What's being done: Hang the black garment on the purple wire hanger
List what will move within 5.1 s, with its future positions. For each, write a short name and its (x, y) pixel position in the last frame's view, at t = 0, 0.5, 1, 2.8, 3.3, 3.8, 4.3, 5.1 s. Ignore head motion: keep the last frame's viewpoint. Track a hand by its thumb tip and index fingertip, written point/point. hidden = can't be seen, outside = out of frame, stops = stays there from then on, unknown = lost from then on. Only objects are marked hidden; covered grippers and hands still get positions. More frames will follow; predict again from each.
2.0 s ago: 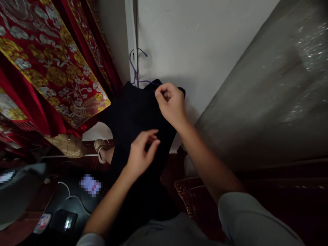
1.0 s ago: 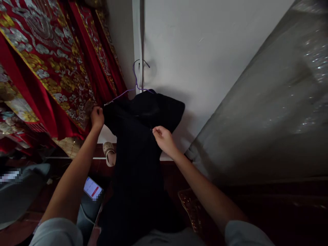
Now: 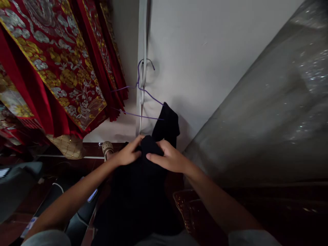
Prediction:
black dress: (141, 174) (139, 177) (133, 167) (146, 138) (136, 167) (132, 155) (140, 163) (147, 154)
purple wire hanger: (139, 90) (139, 90) (139, 90) (124, 84) (123, 107) (162, 81) (147, 84) (147, 84)
left hand: (139, 151)/(148, 141) (139, 161)/(140, 157) (108, 137)/(108, 139) (121, 92)/(122, 95) (135, 104)/(138, 104) (105, 120)/(121, 124) (122, 151)/(117, 145) (149, 169)/(152, 166)
right hand: (145, 154)/(153, 156) (147, 124)/(141, 118) (160, 114)/(168, 116) (202, 79)/(187, 88) (143, 132)/(144, 110) (164, 119)/(178, 98) (152, 121)/(165, 103) (148, 157)/(154, 166)

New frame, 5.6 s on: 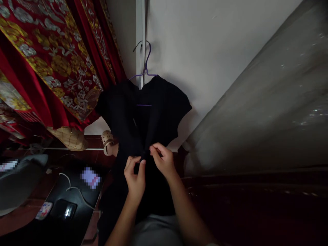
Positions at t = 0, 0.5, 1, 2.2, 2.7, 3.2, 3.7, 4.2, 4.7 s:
black dress: (140, 147) (140, 145) (135, 145) (147, 146) (146, 149) (143, 156) (136, 175) (144, 164) (133, 160)
left hand: (144, 161)/(146, 160) (145, 161)/(146, 160) (145, 162)/(147, 163) (162, 96)/(163, 99) (172, 80)/(168, 86) (103, 116)/(110, 126) (152, 129)/(154, 132) (137, 145)/(140, 145) (109, 129)/(109, 128)
right hand: (151, 148)/(151, 154) (143, 156)/(141, 153) (147, 134)/(146, 138) (166, 100)/(163, 106) (149, 104)/(151, 111) (155, 142)/(156, 146) (140, 146)/(144, 131) (172, 115)/(167, 110) (156, 108)/(160, 111)

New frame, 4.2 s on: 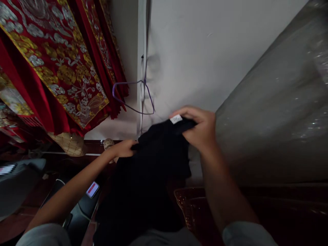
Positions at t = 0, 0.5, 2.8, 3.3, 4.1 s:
black dress: (143, 171) (132, 166) (147, 151) (150, 145) (132, 170)
purple wire hanger: (142, 85) (142, 85) (150, 80) (150, 76) (109, 126)
left hand: (137, 151)/(140, 151) (109, 134)/(109, 133) (111, 107)/(115, 104) (115, 110)/(116, 111) (119, 137)/(127, 120)
right hand: (172, 122)/(167, 118) (156, 114)/(161, 117) unknown

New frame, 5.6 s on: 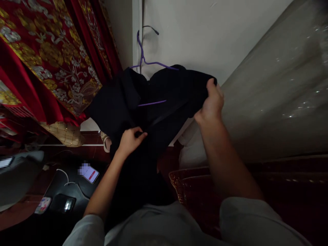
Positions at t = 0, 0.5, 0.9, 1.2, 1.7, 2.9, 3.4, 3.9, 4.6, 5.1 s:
black dress: (143, 143) (139, 133) (138, 133) (139, 131) (138, 132) (140, 120) (139, 140) (135, 146) (136, 157) (137, 156)
left hand: (145, 132)/(143, 133) (151, 147)/(148, 147) (144, 147)/(130, 133) (146, 148)/(140, 137) (144, 152)/(139, 137) (151, 133)/(153, 126) (145, 76)/(144, 81) (82, 83)/(86, 86) (133, 104)/(135, 105) (127, 128)/(118, 134)
right hand: (208, 79)/(204, 79) (153, 147)/(154, 142) (145, 148)/(143, 143) (146, 146)/(147, 143) (145, 149)/(144, 147) (149, 74)/(147, 78) (145, 80)/(144, 84) (141, 112)/(143, 117) (119, 129)/(116, 122) (134, 114)/(141, 115)

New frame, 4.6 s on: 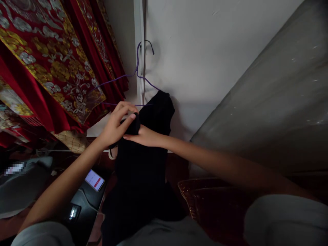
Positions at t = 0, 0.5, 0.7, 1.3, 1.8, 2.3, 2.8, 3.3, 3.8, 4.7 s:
black dress: (141, 167) (142, 166) (140, 163) (135, 163) (138, 165) (143, 153) (143, 154) (146, 147) (142, 149) (147, 141)
purple wire hanger: (136, 76) (136, 76) (136, 76) (136, 76) (143, 75) (140, 75) (137, 77) (141, 72) (136, 76) (124, 69)
left hand: (137, 115)/(138, 115) (131, 136)/(122, 142) (117, 134)/(115, 136) (107, 134)/(106, 139) (119, 110)/(119, 110) (109, 104)/(119, 84) (107, 99)/(113, 93) (111, 98)/(116, 93) (103, 103)/(110, 97) (113, 84)/(117, 77)
right hand: (123, 137)/(120, 131) (138, 123)/(145, 124) (147, 103)/(140, 96) (157, 111)/(154, 113) (153, 115)/(149, 117) (185, 93)/(185, 82) (184, 95)/(182, 94) unknown

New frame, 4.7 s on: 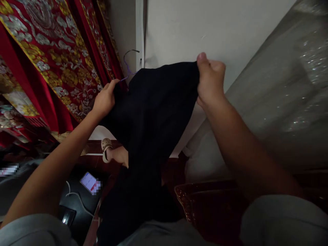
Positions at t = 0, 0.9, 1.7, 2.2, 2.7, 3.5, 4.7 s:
black dress: (146, 143) (124, 176) (124, 166) (138, 145) (136, 152) (143, 150) (142, 146)
purple wire hanger: (127, 78) (110, 132) (145, 96) (142, 75) (147, 82) stops
left hand: (116, 90)/(120, 84) (131, 124)/(132, 100) unknown
right hand: (200, 55)/(206, 73) (130, 131)/(136, 106) (148, 122)/(154, 106) (164, 114)/(168, 81) (148, 151)/(150, 148) (153, 157)/(153, 158) (157, 99)/(156, 101)

